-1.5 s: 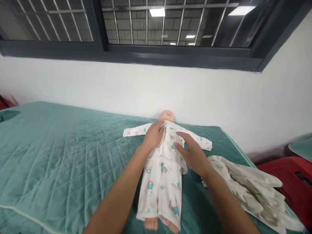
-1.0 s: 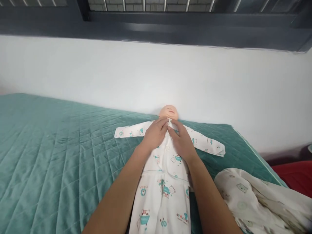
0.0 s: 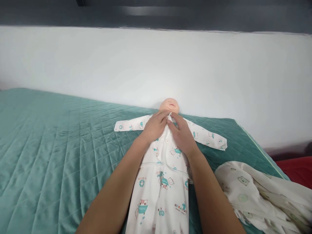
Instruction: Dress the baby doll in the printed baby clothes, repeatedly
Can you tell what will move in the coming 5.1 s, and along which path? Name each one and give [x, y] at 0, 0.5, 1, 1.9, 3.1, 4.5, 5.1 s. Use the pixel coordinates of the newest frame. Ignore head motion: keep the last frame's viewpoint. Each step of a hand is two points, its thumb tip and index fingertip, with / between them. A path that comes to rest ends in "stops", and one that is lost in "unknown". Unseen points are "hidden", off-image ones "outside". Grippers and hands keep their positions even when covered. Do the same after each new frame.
left hand: [166, 117]/[173, 113] [165, 118]/[173, 114] [165, 117]/[172, 114] [166, 117]/[172, 115] [170, 126]/[170, 128] [163, 142]/[168, 141] [166, 144]/[166, 143]
right hand: [169, 120]/[166, 115] [169, 120]/[165, 116] [171, 121]/[168, 116] [179, 121]/[177, 118] [171, 138]/[170, 130] [168, 143]/[173, 138] [168, 142]/[172, 138]

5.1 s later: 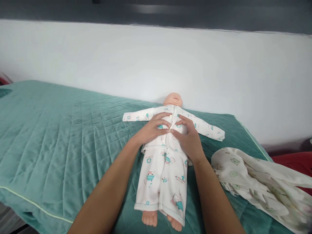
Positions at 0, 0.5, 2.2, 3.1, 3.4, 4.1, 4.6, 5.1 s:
white printed baby shirt: [169, 129] [173, 128] [169, 122] [172, 124] [170, 123] [170, 123] [164, 125] [149, 131]
baby doll: [167, 142] [167, 142] [167, 142] [167, 142] [167, 142] [167, 142] [167, 135] [170, 136]
right hand: [173, 129]/[176, 126] [176, 126]/[175, 127] [200, 123]/[201, 127] [191, 125]/[187, 117] [191, 120]/[188, 113] [200, 119]/[196, 116] [153, 113]/[151, 110] [149, 115]/[148, 113]

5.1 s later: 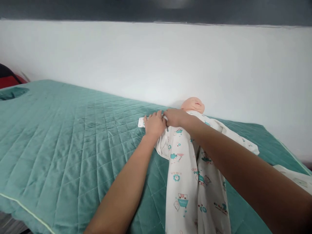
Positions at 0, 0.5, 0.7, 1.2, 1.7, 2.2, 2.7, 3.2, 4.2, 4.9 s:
white printed baby shirt: [167, 140] [168, 140] [168, 140] [170, 140] [164, 141] [189, 135] [218, 151] [217, 153] [214, 150] [213, 149]
baby doll: [192, 148] [197, 150] [203, 151] [202, 151] [197, 150] [192, 147] [190, 147] [182, 146] [177, 143] [176, 144]
left hand: [162, 118]/[162, 112] [160, 116]/[164, 111] [159, 119]/[163, 115] [156, 121]/[160, 114] [162, 120]/[164, 115] [158, 122]/[159, 116] [210, 123]/[213, 123] [220, 133]/[218, 129] [214, 126]/[214, 123] [210, 123]/[210, 120]
right hand: [167, 122]/[166, 119] [173, 120]/[169, 115] [180, 117]/[177, 114] [178, 116]/[175, 113] [179, 115]/[176, 110] [217, 133]/[215, 123] [225, 131]/[222, 126] [226, 131]/[224, 130] [235, 131]/[231, 130] [241, 130]/[240, 129]

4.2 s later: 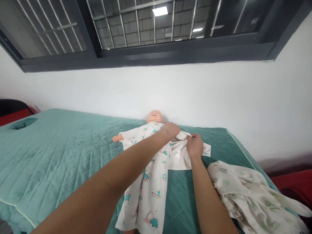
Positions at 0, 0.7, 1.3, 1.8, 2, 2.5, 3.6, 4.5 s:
white printed baby pants: [148, 180] [148, 180] [148, 180] [143, 173] [141, 171] [141, 175] [139, 188] [140, 192]
left hand: [174, 133]/[176, 131] [169, 131]/[171, 128] [166, 133]/[164, 129] [147, 129]/[147, 124] [147, 130]/[146, 126] [150, 132]/[148, 128] [142, 137]/[141, 145] [137, 139]/[137, 147]
right hand: [190, 136]/[190, 135] [193, 134]/[195, 134] [171, 133]/[170, 128] [160, 135]/[161, 129] [154, 138]/[157, 128] [151, 144]/[157, 127] [151, 149]/[154, 149] [149, 156]/[160, 162]

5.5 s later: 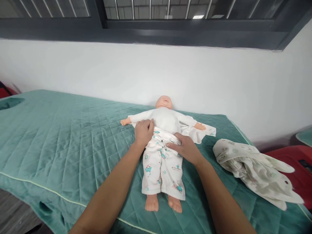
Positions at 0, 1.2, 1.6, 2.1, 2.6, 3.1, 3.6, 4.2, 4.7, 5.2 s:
white printed baby pants: [163, 164] [164, 165] [164, 165] [164, 166] [164, 164] [164, 153] [165, 156] [164, 161] [165, 167] [166, 179]
left hand: [152, 120]/[151, 129] [153, 136]/[150, 137] [158, 141]/[151, 140] [156, 140]/[150, 139] [155, 136]/[149, 136] [158, 128]/[154, 127] [157, 146]/[153, 145] [159, 151]/[154, 150] [166, 197]/[157, 161] [160, 192]/[158, 167]
right hand: [166, 142]/[173, 144] [168, 139]/[177, 144] [170, 141]/[180, 146] [172, 147]/[181, 153] [175, 151]/[175, 145] [174, 139]/[177, 138] [174, 139]/[180, 143] [176, 156]/[180, 160] [177, 166]/[178, 168] [170, 199]/[175, 183]

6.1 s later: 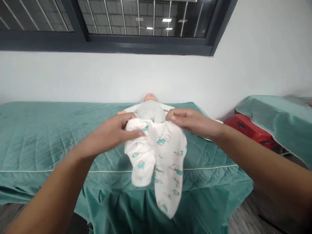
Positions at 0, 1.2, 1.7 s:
white printed baby pants: [157, 156] [147, 159] [124, 117]
right hand: [169, 118]/[172, 127] [162, 114]/[177, 124] [127, 85]/[143, 98]

